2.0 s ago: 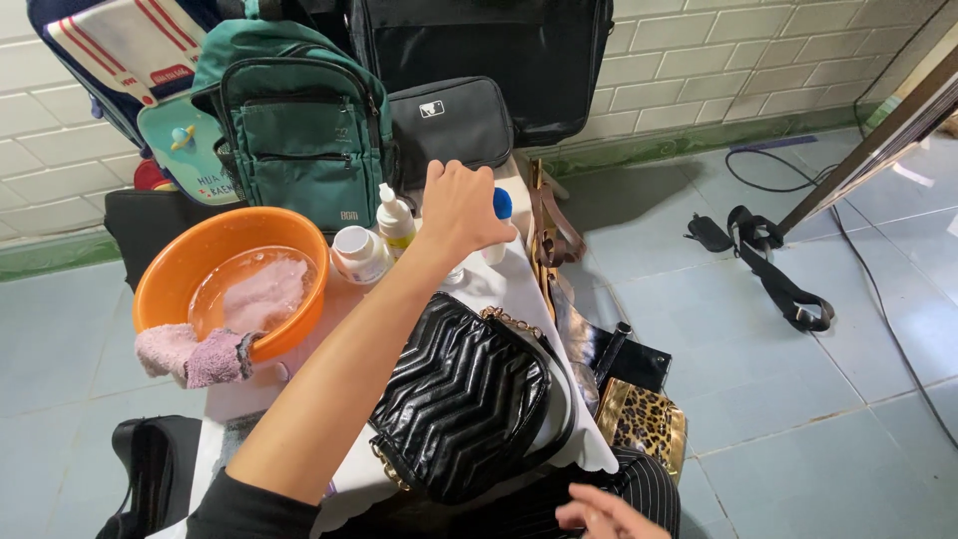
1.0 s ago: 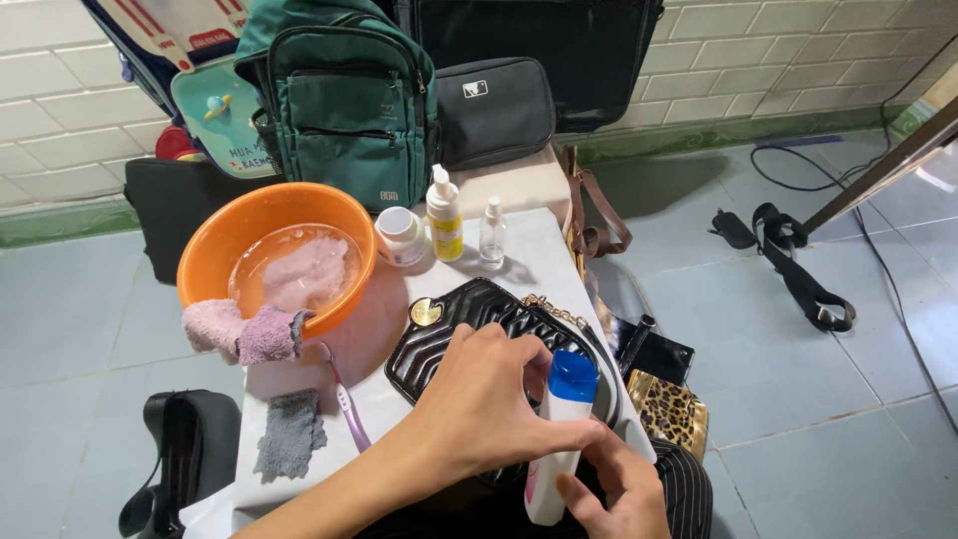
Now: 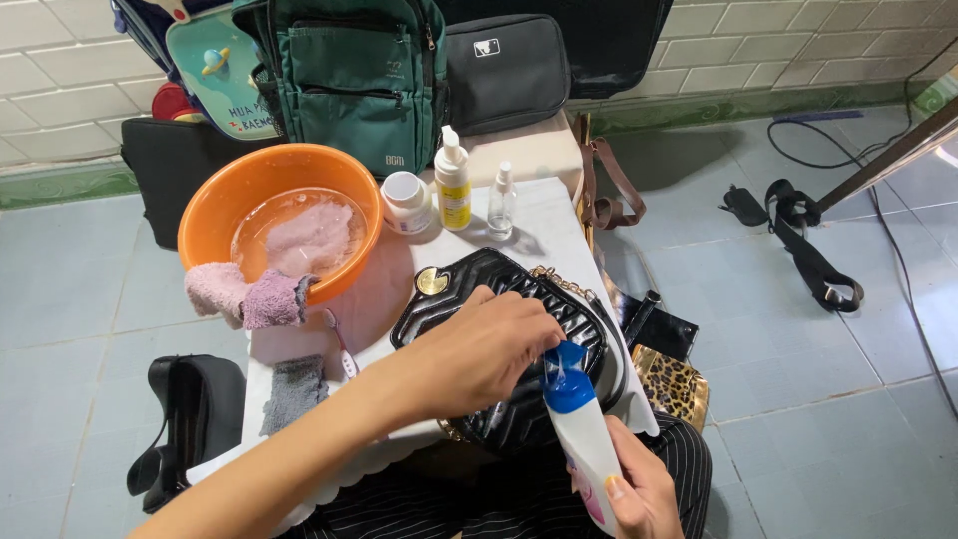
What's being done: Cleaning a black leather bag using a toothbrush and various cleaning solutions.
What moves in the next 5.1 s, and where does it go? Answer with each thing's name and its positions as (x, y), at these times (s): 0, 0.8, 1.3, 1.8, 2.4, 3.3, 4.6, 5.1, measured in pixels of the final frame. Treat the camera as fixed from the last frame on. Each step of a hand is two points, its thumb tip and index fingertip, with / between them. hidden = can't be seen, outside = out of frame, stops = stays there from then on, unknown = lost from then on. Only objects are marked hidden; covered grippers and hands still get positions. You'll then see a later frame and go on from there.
white bottle with blue flip cap: (590, 449) (592, 336) (569, 306) (569, 308) (567, 310) (597, 291) (642, 254) (574, 174)
left hand: (537, 349)/(544, 357) (435, 380)/(445, 364) (486, 386)/(469, 354) stops
right hand: (610, 480)/(573, 423) (639, 360)/(602, 303) (622, 319)/(567, 281) (618, 325)/(569, 284) (611, 321)/(569, 284) (635, 302)/(594, 271) (645, 279)/(654, 217) (561, 197)/(576, 167)

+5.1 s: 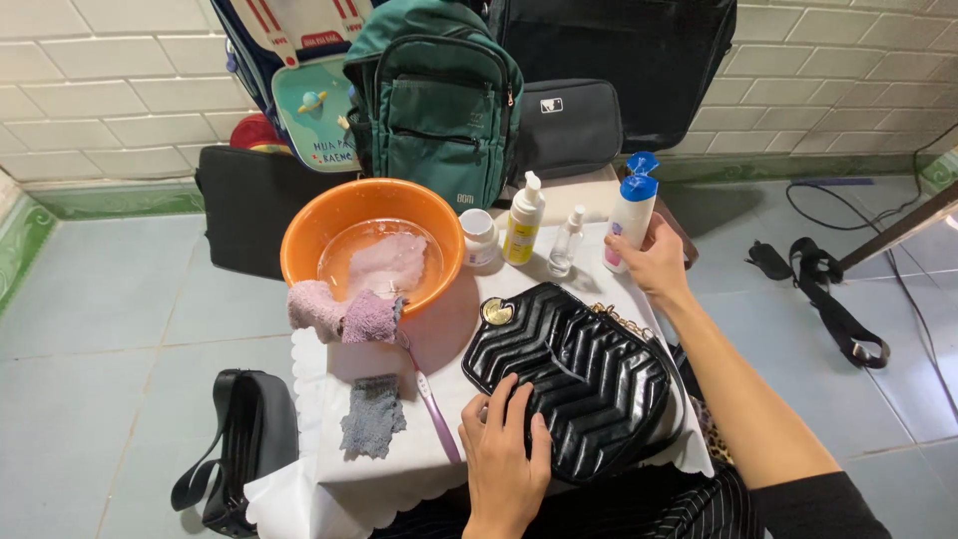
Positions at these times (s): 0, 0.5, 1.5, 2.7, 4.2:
purple and white toothbrush: (427, 394) (427, 394) (578, 481) (588, 343) (576, 375)
left hand: (541, 424)/(530, 389) (539, 424)/(530, 388) (586, 520)/(586, 507) (486, 374)/(468, 364) (480, 374)/(464, 361)
right hand: (610, 243)/(624, 217) (598, 250)/(612, 215) (580, 532)/(570, 476) (598, 354)/(589, 340) (597, 389)/(581, 378)

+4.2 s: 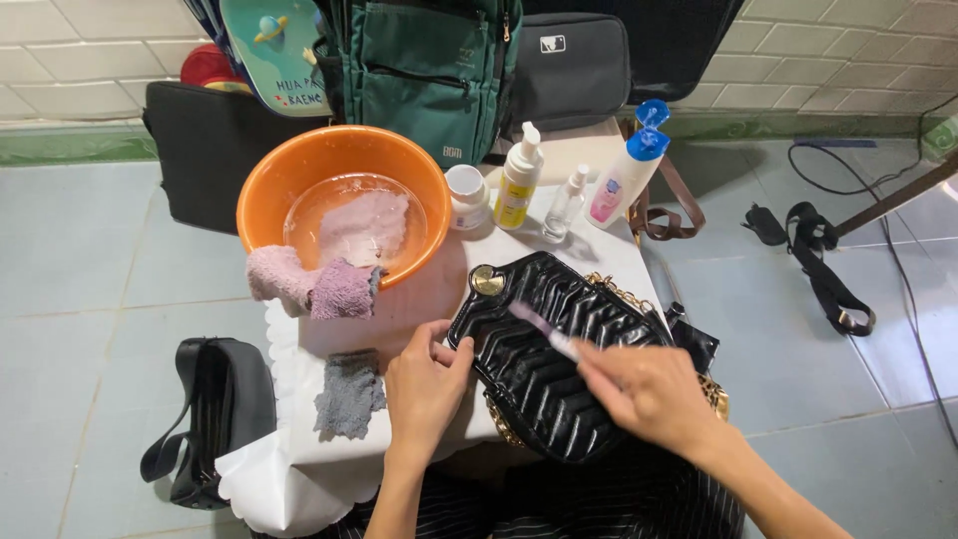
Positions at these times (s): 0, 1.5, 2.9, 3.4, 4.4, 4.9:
purple and white toothbrush: (569, 349) (578, 332) (572, 305) (581, 321) (531, 385) (546, 421)
right hand: (590, 364)/(573, 352) (597, 351)/(590, 332) (579, 315)/(574, 298) (596, 334)/(575, 312) (554, 412)/(536, 385) (575, 453)/(554, 422)

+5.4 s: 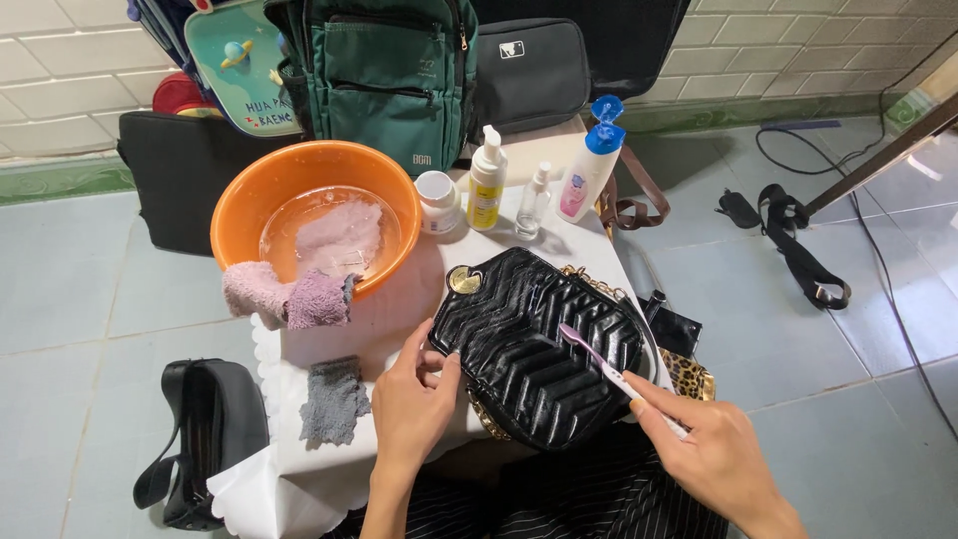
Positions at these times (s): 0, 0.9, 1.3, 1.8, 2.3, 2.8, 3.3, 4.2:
purple and white toothbrush: (623, 382) (652, 421) (664, 406) (581, 406) (571, 390) (574, 359) (582, 387) (630, 394)
left hand: (453, 361)/(432, 328) (469, 378)/(453, 337) (474, 386)/(458, 341) (477, 384)/(471, 353) (475, 389)/(464, 356) (473, 388)/(469, 364) (470, 383)/(467, 361) (483, 387)/(466, 358)
right hand: (645, 414)/(630, 381) (677, 463)/(663, 424) (686, 444)/(671, 409) (605, 434)/(584, 406) (594, 419)/(575, 390) (594, 383)/(575, 353) (607, 417)/(590, 382) (658, 431)/(643, 400)

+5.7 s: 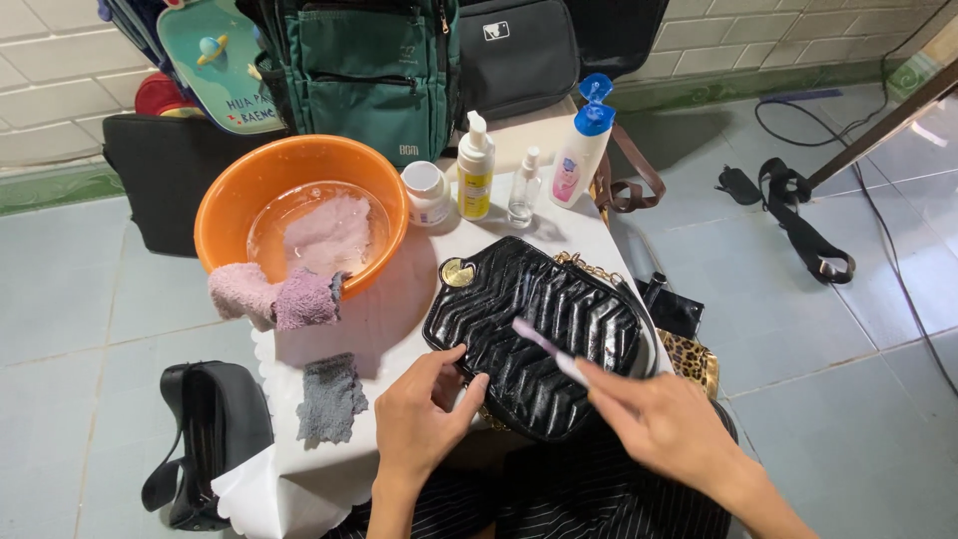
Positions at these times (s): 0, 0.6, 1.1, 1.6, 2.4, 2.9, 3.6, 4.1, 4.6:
purple and white toothbrush: (572, 367) (620, 448) (639, 388) (493, 339) (515, 309) (541, 281) (516, 324) (534, 308) (504, 313)
right hand: (603, 396)/(578, 365) (658, 483)/(627, 448) (669, 428)/(651, 391) (522, 360)/(505, 339) (535, 332)/(523, 310) (556, 302)/(551, 279) (545, 342)/(525, 325) (552, 326)/(540, 303) (530, 333)/(515, 313)

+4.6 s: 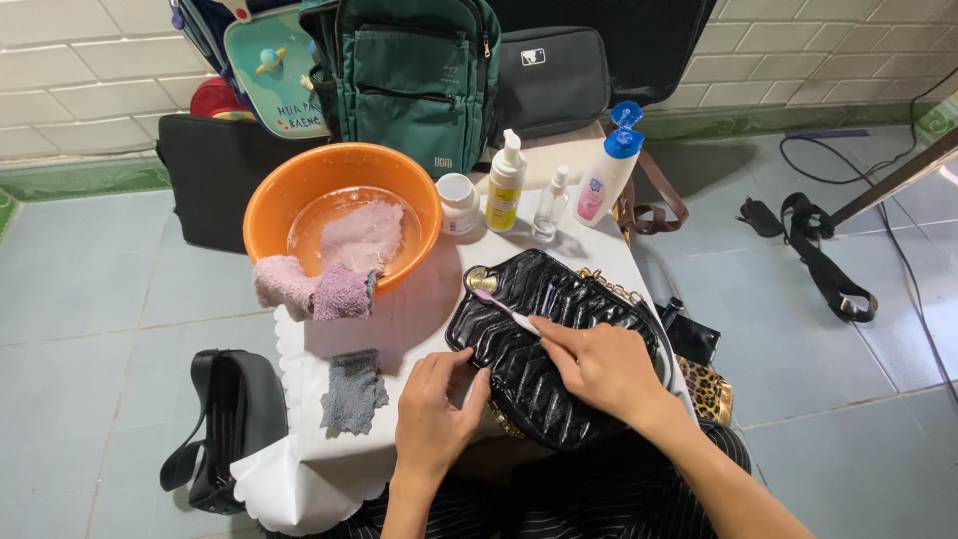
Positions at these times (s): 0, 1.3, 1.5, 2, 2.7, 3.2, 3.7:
purple and white toothbrush: (527, 323) (531, 378) (573, 314) (571, 336) (554, 350) (566, 311) (549, 341)
right hand: (552, 344)/(538, 325) (565, 406)/(544, 383) (596, 341)/(585, 315) (589, 363)/(580, 329) (574, 385)/(569, 342) (583, 335)/(579, 306) (562, 374)/(557, 331)

